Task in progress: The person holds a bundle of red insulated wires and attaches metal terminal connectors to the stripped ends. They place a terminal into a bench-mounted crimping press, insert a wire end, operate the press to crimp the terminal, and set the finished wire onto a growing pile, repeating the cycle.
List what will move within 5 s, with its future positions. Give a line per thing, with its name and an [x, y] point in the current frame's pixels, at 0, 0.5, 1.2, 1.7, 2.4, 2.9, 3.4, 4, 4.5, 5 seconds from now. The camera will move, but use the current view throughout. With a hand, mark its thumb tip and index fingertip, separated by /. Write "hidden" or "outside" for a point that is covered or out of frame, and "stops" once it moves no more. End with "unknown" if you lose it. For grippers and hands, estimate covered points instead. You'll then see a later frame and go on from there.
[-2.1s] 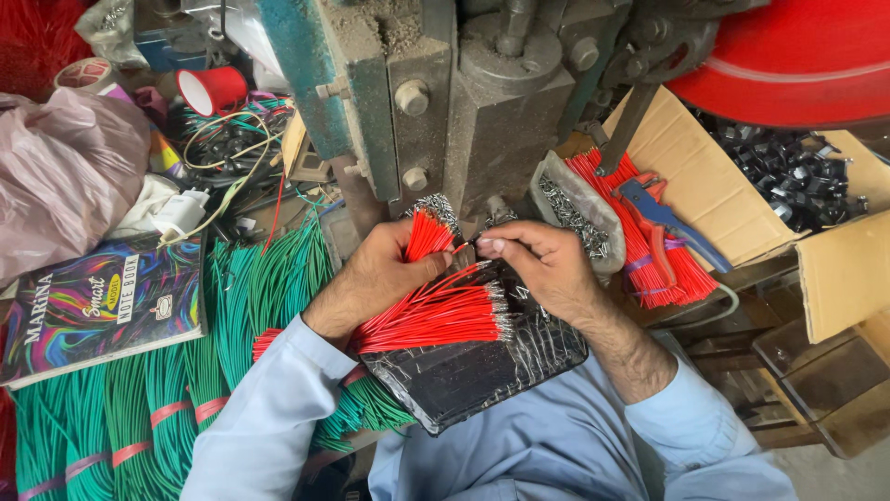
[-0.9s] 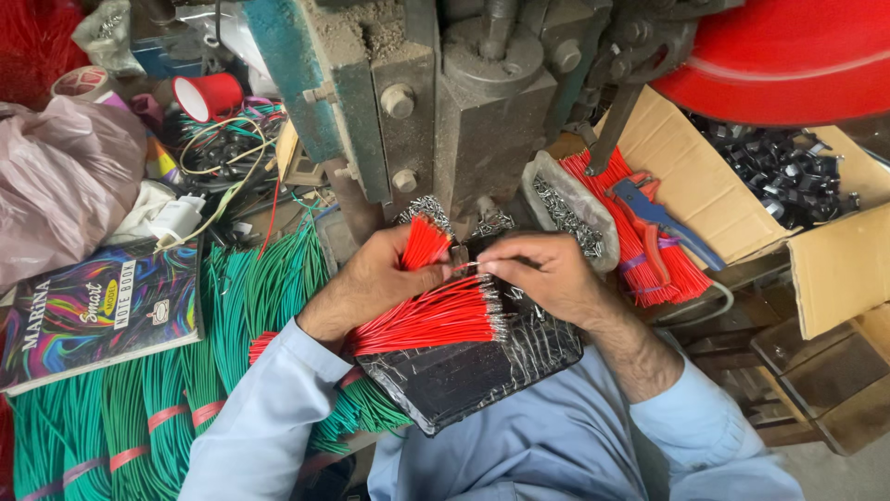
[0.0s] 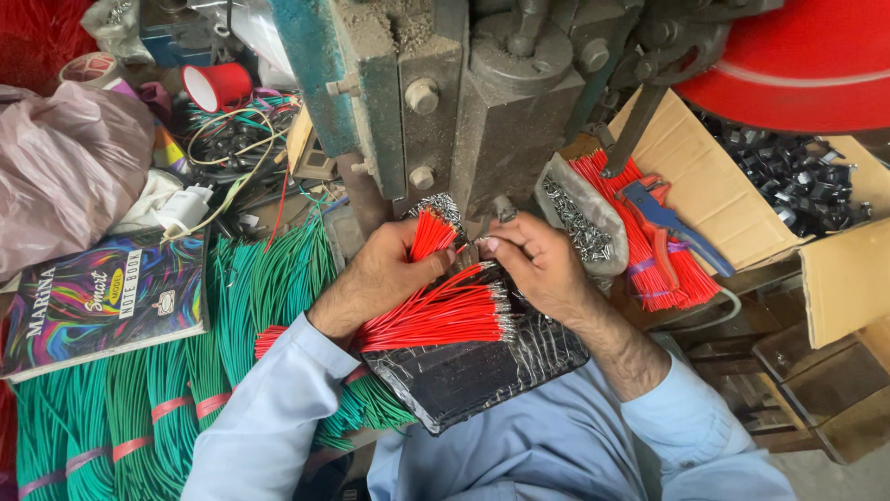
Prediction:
right hand: [494, 245]/[491, 237] [485, 244]/[481, 241] [532, 286]/[520, 274] [525, 271]/[523, 258] [485, 244]/[481, 241] [487, 246]/[482, 242] [531, 273]/[522, 265] [512, 239]/[502, 233] [485, 244]/[481, 240] [491, 253]/[483, 243]

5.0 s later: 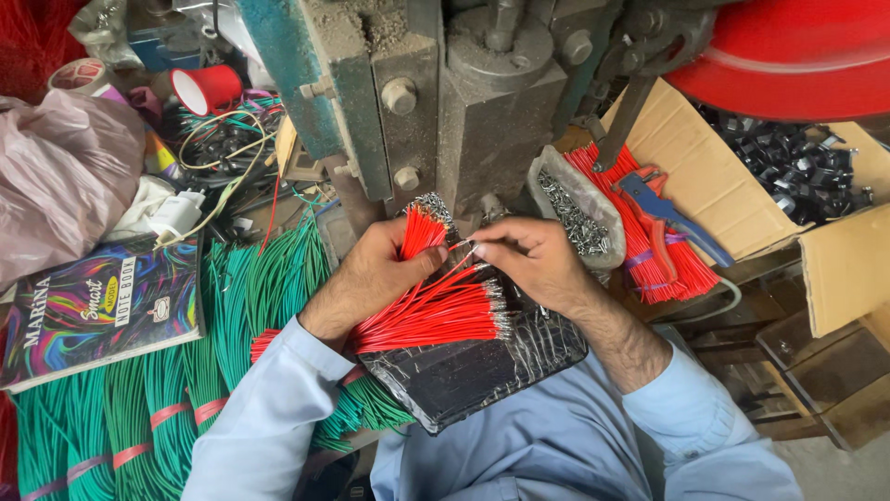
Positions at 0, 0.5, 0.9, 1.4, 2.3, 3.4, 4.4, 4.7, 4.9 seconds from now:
right hand: [483, 252]/[475, 241] [518, 284]/[522, 275] [482, 241]/[482, 233] [478, 242]/[476, 238] [478, 243]/[475, 238] [539, 311]/[538, 295] [477, 242]/[475, 238] [478, 243]/[476, 239] [490, 255]/[481, 249]

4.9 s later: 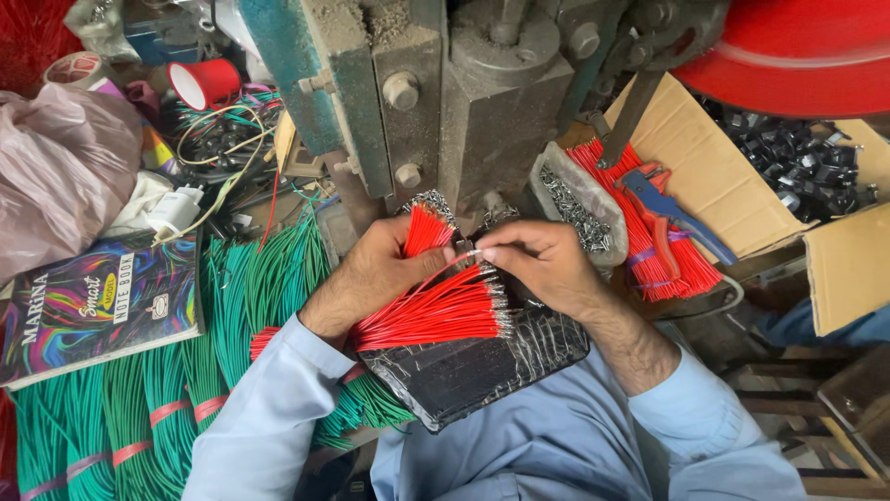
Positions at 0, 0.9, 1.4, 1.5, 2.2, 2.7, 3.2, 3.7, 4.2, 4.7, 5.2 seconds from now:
right hand: [492, 253]/[483, 247] [507, 240]/[493, 230] [477, 240]/[476, 237] [478, 239]/[475, 235] [534, 287]/[520, 277] [534, 305]/[535, 293] [533, 304]/[533, 292] [540, 294]/[532, 281] [526, 290]/[525, 283] [518, 269]/[515, 264] [512, 273]/[511, 268]

